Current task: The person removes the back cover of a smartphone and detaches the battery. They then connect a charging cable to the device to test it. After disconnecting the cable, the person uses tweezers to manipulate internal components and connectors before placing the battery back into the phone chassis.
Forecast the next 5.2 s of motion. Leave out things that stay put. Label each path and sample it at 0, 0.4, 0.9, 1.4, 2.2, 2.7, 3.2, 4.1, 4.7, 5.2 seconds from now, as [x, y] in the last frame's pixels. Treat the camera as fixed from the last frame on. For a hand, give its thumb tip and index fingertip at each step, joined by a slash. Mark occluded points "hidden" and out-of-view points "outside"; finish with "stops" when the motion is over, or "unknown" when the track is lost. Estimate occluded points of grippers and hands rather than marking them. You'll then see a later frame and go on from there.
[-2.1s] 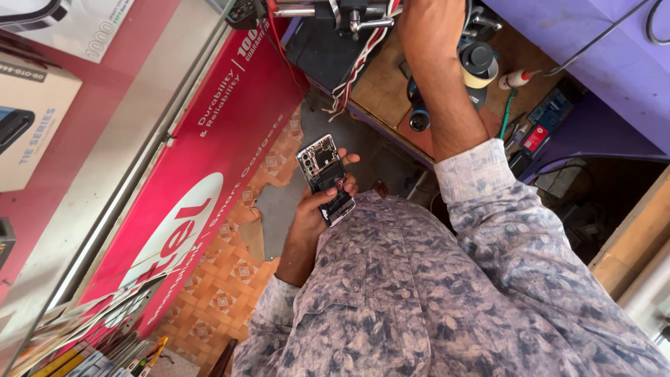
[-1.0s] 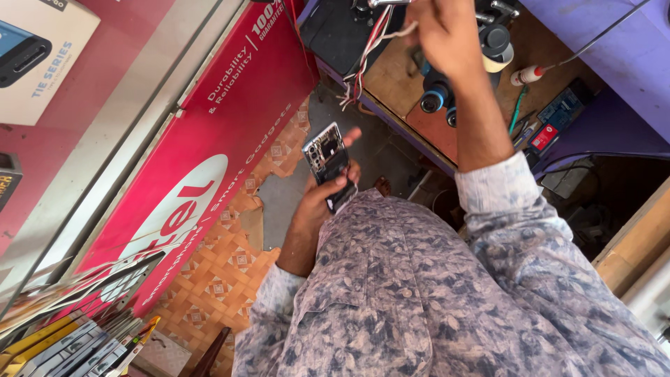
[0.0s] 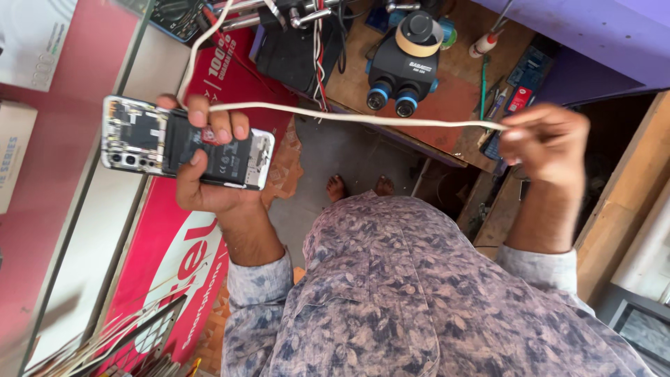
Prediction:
opened smartphone: [188, 143] [267, 135] [314, 137] [321, 140] [316, 146] [365, 125] [376, 124] [372, 123] [379, 133] [361, 131]
white charging cable: [304, 111] [363, 132] [380, 122] [381, 122] [368, 119] [329, 52] [406, 201] [381, 203] [395, 202] [396, 189]
black phone battery: [209, 152] [283, 148] [320, 145] [328, 148] [331, 158] hidden hidden hidden hidden hidden
left hand: [202, 155]/[167, 106] [273, 129]/[273, 100] [293, 122]/[310, 94] [304, 132]/[317, 93] [318, 152]/[319, 99] [304, 162]/[344, 100] [320, 131]/[414, 101] [319, 118]/[415, 117] [326, 130]/[421, 127] [300, 146]/[371, 95]
right hand: [512, 130]/[510, 127] [576, 155]/[559, 144] [379, 196]/[388, 181] [374, 193]/[378, 176] [378, 198]/[384, 182] [399, 177]/[401, 160] [414, 179]/[398, 171] [399, 190]/[385, 191] [402, 196]/[389, 195] [404, 189]/[401, 186]

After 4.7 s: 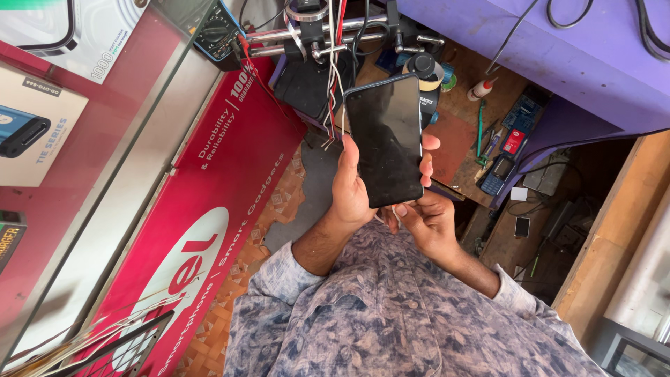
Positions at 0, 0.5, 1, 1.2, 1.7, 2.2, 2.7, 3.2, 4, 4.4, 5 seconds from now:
opened smartphone: [383, 140] [368, 137] [366, 142] [367, 142] [373, 149] [376, 147] [370, 145] [363, 140] [333, 136] [358, 141] [359, 141]
white charging cable: [394, 215] [398, 203] [405, 198] [406, 198] [357, 78] [355, 76] [350, 73] [349, 68] [401, 166] [392, 204] [393, 212]
left hand: [337, 133]/[420, 138] [313, 145]/[378, 106] [317, 146]/[388, 132] [320, 144]/[396, 134] [327, 146]/[393, 129] [327, 147]/[393, 121] [323, 147]/[385, 119] [315, 142]/[374, 120] [288, 140]/[327, 108] [312, 134]/[360, 116] [312, 146]/[367, 120]
right hand: [400, 205]/[388, 204] [402, 201]/[400, 199] [396, 208]/[396, 209] [397, 209]/[398, 210] [397, 214]/[398, 213] [401, 211]/[402, 211] [399, 208]/[398, 207] [398, 204]/[402, 200] [400, 204]/[408, 195] [399, 193]/[387, 199] [400, 196]/[391, 206]

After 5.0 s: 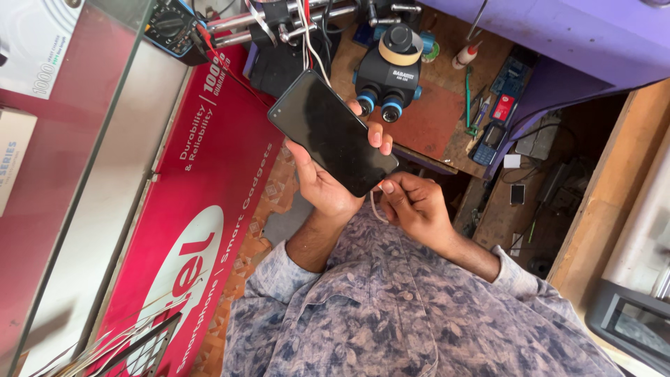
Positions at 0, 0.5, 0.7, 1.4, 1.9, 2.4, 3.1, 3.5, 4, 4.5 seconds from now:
opened smartphone: [333, 133] [340, 134] [353, 130] [380, 124] [360, 112] [483, 294] outside outside outside outside
white charging cable: [374, 207] [378, 205] [371, 214] [378, 220] [408, 193] [445, 172] hidden hidden hidden hidden
left hand: [283, 143]/[339, 109] [292, 144]/[348, 99] [305, 132]/[367, 93] [337, 121]/[414, 114] [318, 120]/[382, 93] [475, 263]/[495, 312] outside outside outside outside
right hand: [385, 183]/[378, 195] [384, 184]/[392, 177] [386, 185]/[396, 183] [393, 181]/[406, 184] [382, 226]/[391, 210] [398, 308]/[413, 317] outside outside outside outside

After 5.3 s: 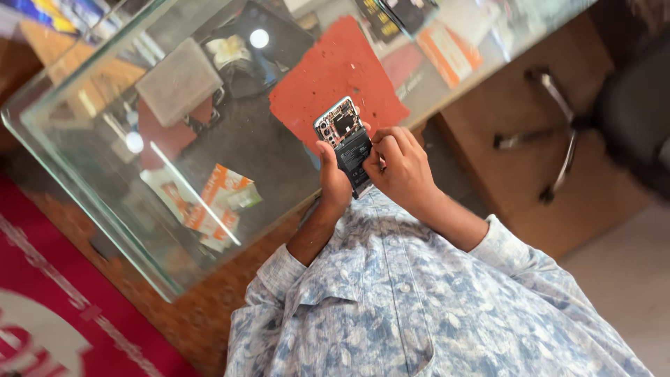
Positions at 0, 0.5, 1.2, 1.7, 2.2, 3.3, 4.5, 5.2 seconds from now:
opened smartphone: [347, 145] [341, 114] [326, 82] [308, 81] [306, 84] [340, 69] [356, 76] [357, 75]
black phone battery: [355, 157] [371, 123] [355, 101] [351, 97] [401, 47] [403, 49] [375, 45] [383, 40]
left hand: [315, 143]/[350, 120] [327, 118]/[346, 102] [310, 94]/[334, 71] [290, 99]/[301, 70] [293, 80]/[283, 53] [335, 81]/[311, 24] [365, 111]/[341, 52] [360, 108]/[342, 47]
right hand: [372, 150]/[379, 147] [392, 106]/[401, 106] [350, 102]/[353, 94] [344, 94]/[353, 88] [397, 37]/[397, 19] [393, 23]/[398, 21] [342, 44]/[350, 32] [352, 41]/[353, 30]

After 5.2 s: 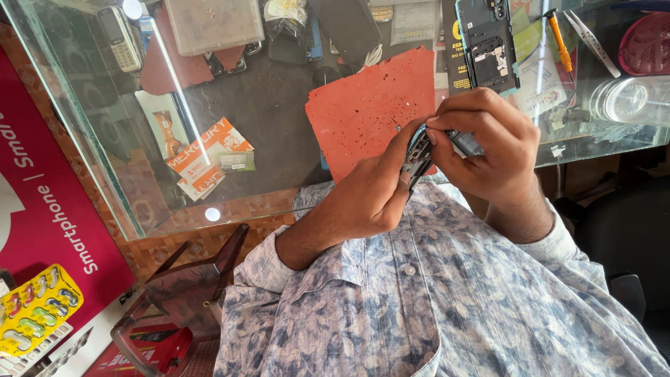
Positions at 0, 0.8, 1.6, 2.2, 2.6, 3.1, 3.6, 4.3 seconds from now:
opened smartphone: [418, 155] [418, 144] [416, 141] [422, 142] [422, 143] [413, 146] [411, 145] [410, 140]
black phone battery: [464, 145] [478, 123] [461, 126] [448, 128] [454, 129] [461, 132] hidden hidden
left hand: [402, 180]/[416, 112] [398, 162]/[410, 108] [395, 165]/[410, 115] [398, 165]/[416, 118] [397, 167]/[416, 119] [398, 161]/[409, 109] [399, 165]/[407, 107] [398, 164]/[404, 103]
right hand: [432, 123]/[439, 118] [465, 91]/[465, 80] [439, 126]/[429, 116] [434, 136]/[435, 124] [447, 135]/[435, 125] [426, 119]/[436, 109] [435, 106]/[441, 104] [424, 111]/[431, 102]

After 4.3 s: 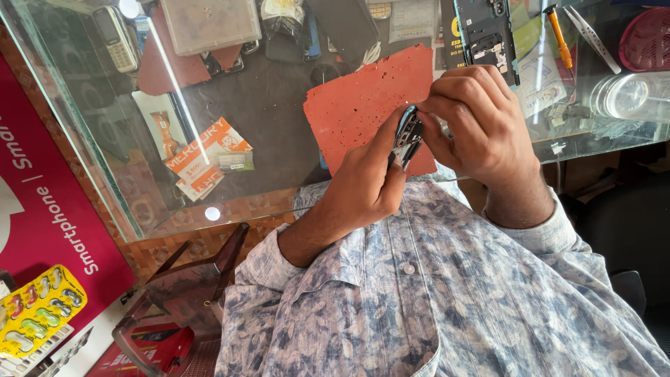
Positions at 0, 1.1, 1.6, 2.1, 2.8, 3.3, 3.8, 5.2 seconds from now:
opened smartphone: [408, 139] [397, 144] [418, 145] [417, 153] [418, 159] [416, 156] [417, 156] [418, 163]
left hand: [396, 163]/[402, 102] [380, 136]/[387, 92] [389, 173]/[395, 103] [380, 174]/[398, 108] [377, 186]/[398, 116] [395, 174]/[396, 106] [399, 174]/[396, 101] [404, 189]/[397, 114]
right hand: [422, 110]/[429, 101] [468, 114]/[474, 86] [453, 140]/[440, 119] [462, 150]/[447, 150] [463, 158]/[449, 153] [457, 157]/[442, 151] [456, 155]/[435, 142] [459, 159]/[430, 139]

